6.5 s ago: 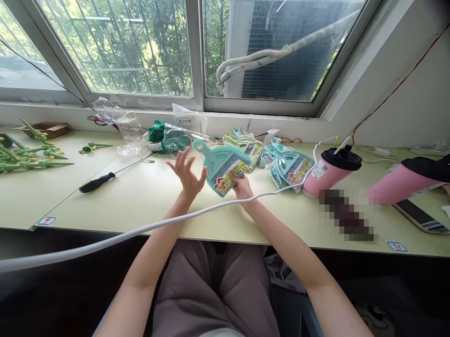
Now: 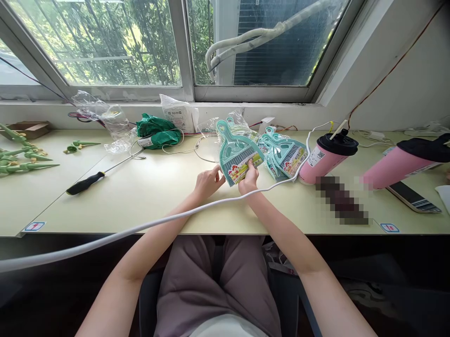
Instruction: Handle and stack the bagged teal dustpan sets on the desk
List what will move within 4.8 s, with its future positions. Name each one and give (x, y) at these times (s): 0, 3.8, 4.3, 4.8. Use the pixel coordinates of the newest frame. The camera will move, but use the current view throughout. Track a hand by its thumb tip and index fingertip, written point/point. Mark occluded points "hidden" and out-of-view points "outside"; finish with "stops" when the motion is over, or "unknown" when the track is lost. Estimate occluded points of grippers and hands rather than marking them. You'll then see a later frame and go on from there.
bagged teal dustpan set: (237, 156) (195, 194) (193, 194) (229, 159)
right hand: (251, 159)/(249, 159) (202, 180)/(202, 178) (202, 179)/(203, 177) (240, 155)/(239, 156)

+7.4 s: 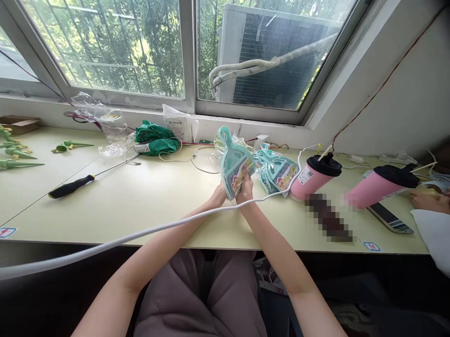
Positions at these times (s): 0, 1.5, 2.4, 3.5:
bagged teal dustpan set: (236, 166) (225, 163) (235, 158) (238, 152)
left hand: (232, 176)/(236, 173) (227, 179)/(206, 161) (230, 183)/(226, 178) (239, 192)/(237, 197)
right hand: (245, 165)/(241, 168) (231, 171)/(236, 168) (238, 170)/(244, 164) (244, 164)/(250, 155)

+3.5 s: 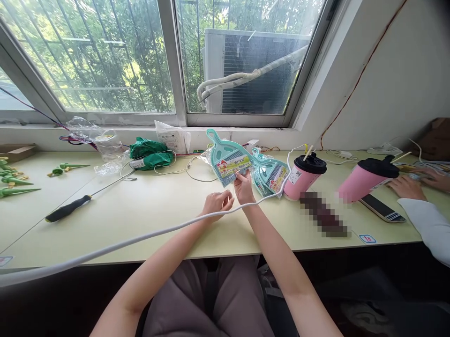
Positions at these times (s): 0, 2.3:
bagged teal dustpan set: (229, 160) (214, 172)
left hand: (234, 198)/(232, 204) (184, 167)/(201, 166)
right hand: (235, 171)/(241, 162) (223, 181)/(225, 168)

